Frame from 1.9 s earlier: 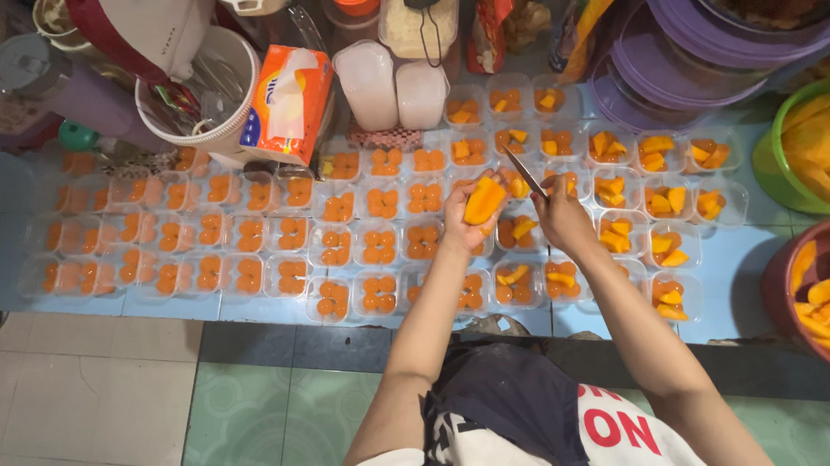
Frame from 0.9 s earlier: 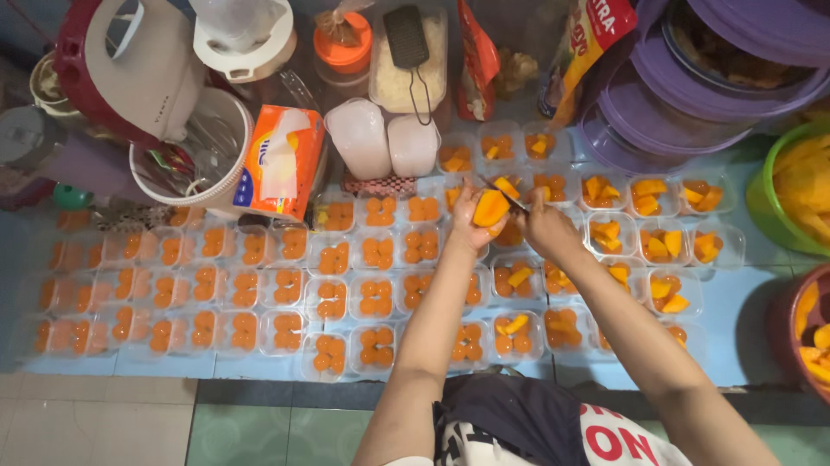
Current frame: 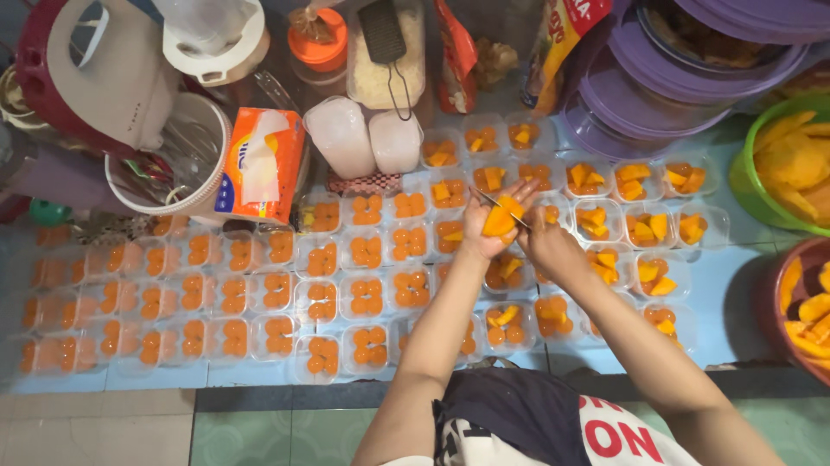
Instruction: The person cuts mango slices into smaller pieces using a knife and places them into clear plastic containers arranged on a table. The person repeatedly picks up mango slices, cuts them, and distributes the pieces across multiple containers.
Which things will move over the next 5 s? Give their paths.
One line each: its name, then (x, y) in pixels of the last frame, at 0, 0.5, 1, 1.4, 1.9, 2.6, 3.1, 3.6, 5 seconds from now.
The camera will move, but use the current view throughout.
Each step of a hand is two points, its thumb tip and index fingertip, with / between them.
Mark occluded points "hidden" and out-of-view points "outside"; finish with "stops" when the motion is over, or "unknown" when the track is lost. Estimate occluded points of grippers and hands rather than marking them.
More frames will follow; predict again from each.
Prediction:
red-handled kitchen knife: (508, 212) (562, 208) (530, 220) (525, 221) (549, 191) (533, 131) (531, 137) (525, 153) (761, 281)
short mango slice: (501, 217) (515, 225) (514, 219) (518, 217) (516, 216) (486, 212) (469, 181) (482, 191) hidden
left hand: (473, 183)/(526, 180) (489, 186)/(537, 180) (488, 173)/(543, 167) (484, 183)/(540, 174) (488, 174)/(545, 169) (474, 176)/(500, 173) (443, 158)/(456, 157) (474, 191)/(472, 165) (742, 295)/(751, 292)
right hand: (521, 234)/(529, 221) (568, 232)/(582, 223) (545, 240)/(558, 227) (540, 240)/(552, 225) (538, 219)/(545, 196) (528, 145)/(523, 114) (538, 157)/(537, 150) (530, 175)/(539, 159) (805, 324)/outside

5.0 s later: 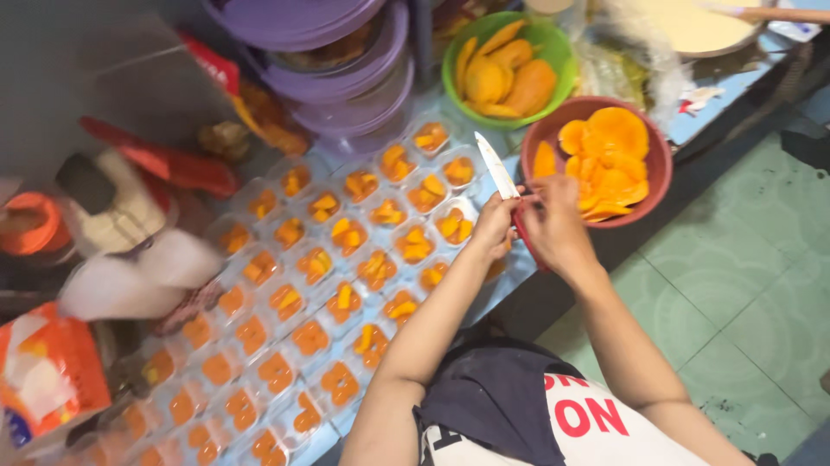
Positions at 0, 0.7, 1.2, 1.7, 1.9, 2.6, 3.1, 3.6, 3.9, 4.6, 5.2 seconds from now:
red-handled kitchen knife: (506, 186) (578, 168) (575, 159) (607, 133) (624, 135) (659, 142) (653, 145) (667, 141) (689, 128) (495, 195) (357, 261)
long narrow mango slice: (545, 160) (545, 160) (545, 160) (545, 160) (545, 160) (566, 151) hidden hidden hidden (458, 207) (365, 317)
left hand: (518, 198)/(525, 191) (590, 162)/(589, 153) (581, 153)/(583, 145) (617, 145)/(615, 132) (615, 162)/(598, 148) (587, 175)/(585, 164) (567, 158)/(563, 155) (574, 164)/(566, 160) (582, 157)/(575, 154) (469, 204)/(463, 195) (341, 324)/(354, 287)
right hand: (529, 205)/(535, 181) outside outside (618, 179)/(636, 154) (632, 170)/(644, 155) (654, 176)/(667, 172) (655, 177)/(659, 183) (659, 170)/(670, 171) (675, 155)/(680, 153) (489, 236)/(485, 209) (371, 284)/(368, 259)

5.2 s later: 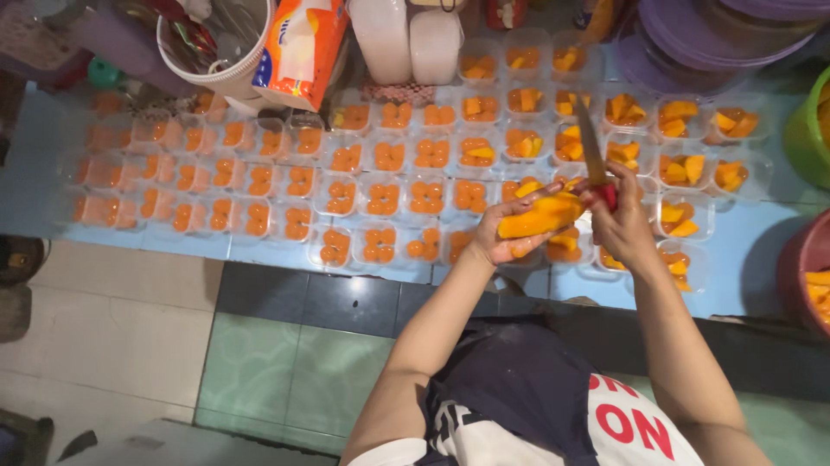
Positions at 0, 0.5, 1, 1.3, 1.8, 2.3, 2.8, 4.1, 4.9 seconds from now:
red-handled kitchen knife: (597, 166) (521, 203) (508, 207) (506, 198) (514, 190) (477, 194) (459, 165) (476, 205) (542, 231)
long narrow mango slice: (539, 216) (492, 209) (488, 219) (491, 214) (465, 199) (453, 201) (448, 179) (462, 212) (479, 238)
left hand: (526, 204)/(561, 184) (483, 213)/(513, 180) (481, 223)/(510, 193) (484, 217)/(510, 191) (457, 194)/(495, 164) (447, 198)/(484, 166) (442, 179)/(476, 148) (440, 161)/(503, 179) (475, 184)/(525, 206)
right hand: (590, 196)/(603, 173) (526, 233)/(539, 229) (515, 238)/(527, 233) (517, 232)/(528, 224) (518, 218)/(530, 206) (487, 222)/(499, 213) (474, 198)/(489, 191) (491, 236)/(506, 228) (538, 255)/(550, 253)

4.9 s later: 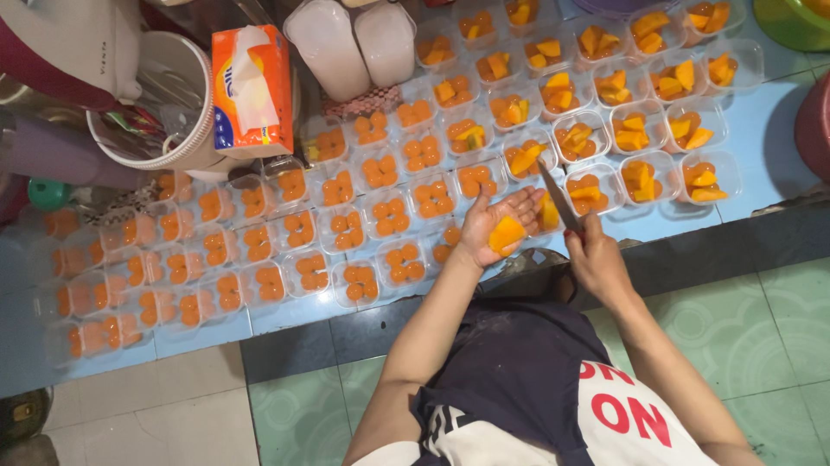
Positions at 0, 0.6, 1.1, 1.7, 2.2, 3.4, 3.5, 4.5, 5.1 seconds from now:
red-handled kitchen knife: (564, 207) (503, 209) (480, 189) (471, 126) (490, 69) outside outside outside outside
long narrow mango slice: (506, 234) (491, 204) (480, 188) (468, 182) (461, 161) hidden hidden hidden hidden
left hand: (481, 182)/(535, 188) (449, 150)/(513, 140) (423, 147)/(495, 128) (432, 139)/(476, 120) (425, 117)/(461, 97) (740, 86)/(753, 88) (760, 87)/(771, 88) (819, 153)/(822, 133) outside
right hand: (569, 232)/(579, 226) (519, 234)/(530, 223) (504, 215)/(518, 205) (473, 158)/(480, 123) (482, 99)/(495, 96) outside outside outside outside

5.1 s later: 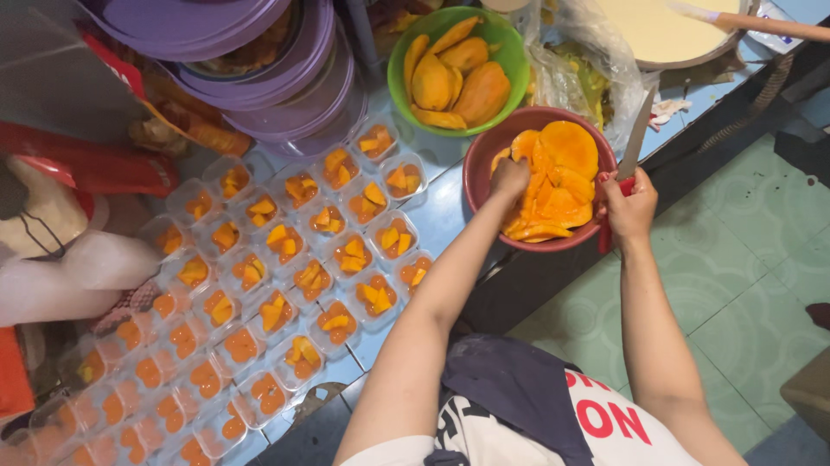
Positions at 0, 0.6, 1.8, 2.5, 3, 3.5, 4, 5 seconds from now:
red-handled kitchen knife: (628, 166) (631, 173) (583, 171) (531, 199) (536, 192) (522, 179) (566, 203) (514, 191)
large mango slice: hidden (536, 153) (522, 190) (514, 160) (524, 172) (524, 179) (505, 187) (479, 177)
left hand: (525, 158)/(519, 166) (538, 136)/(534, 148) (496, 155)/(537, 155) (479, 132)/(501, 105) (489, 140)/(512, 113) (491, 151)/(517, 134) (487, 160)/(503, 144) (497, 175)/(482, 148)
right hand: (604, 177)/(611, 177) (607, 182)/(614, 185) (564, 185)/(567, 169) (529, 232)/(538, 223) (531, 221)/(544, 219) (524, 216)/(523, 212) (546, 219)/(560, 209) (521, 218)/(535, 189)

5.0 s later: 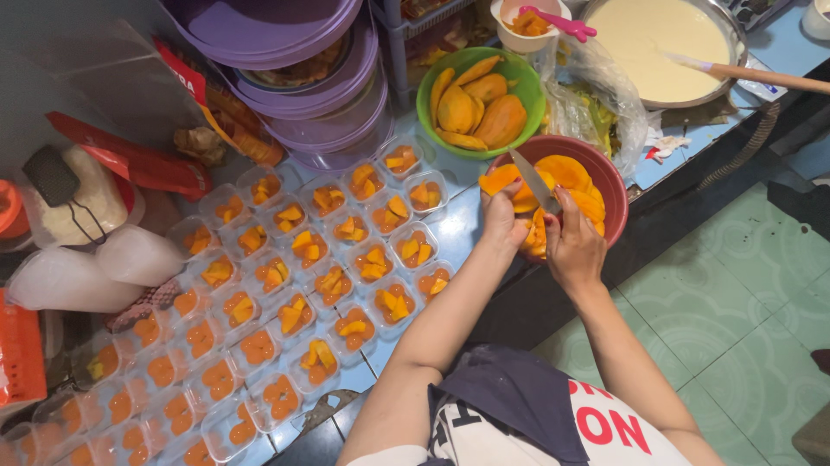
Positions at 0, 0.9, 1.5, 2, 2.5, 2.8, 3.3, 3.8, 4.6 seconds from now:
red-handled kitchen knife: (539, 189) (623, 95) (561, 171) (600, 201) (507, 223) (417, 258) (385, 254) (252, 286) (304, 319)
large mango slice: (503, 181) (511, 174) (507, 195) (458, 224) (408, 233) (300, 282) (260, 323) (215, 317) (278, 339)
oblong mango half-slice: hidden hidden (530, 177) (563, 221) (468, 242) (378, 284) (326, 292) stops
left hand: (520, 179)/(507, 155) (498, 161)/(517, 145) (511, 190)/(519, 157) (441, 203)/(455, 204) (389, 227)/(411, 211) (282, 284)/(294, 265) (239, 315)/(264, 296) (187, 310)/(208, 292) (259, 312)/(296, 302)
right hand: (546, 215)/(560, 188) (602, 112)/(598, 116) (547, 189)/(538, 185) (589, 221)/(584, 223) (498, 236)/(491, 242) (407, 272)/(414, 275) (378, 266)/(397, 257) (239, 316)/(243, 302) (323, 345)/(325, 334)

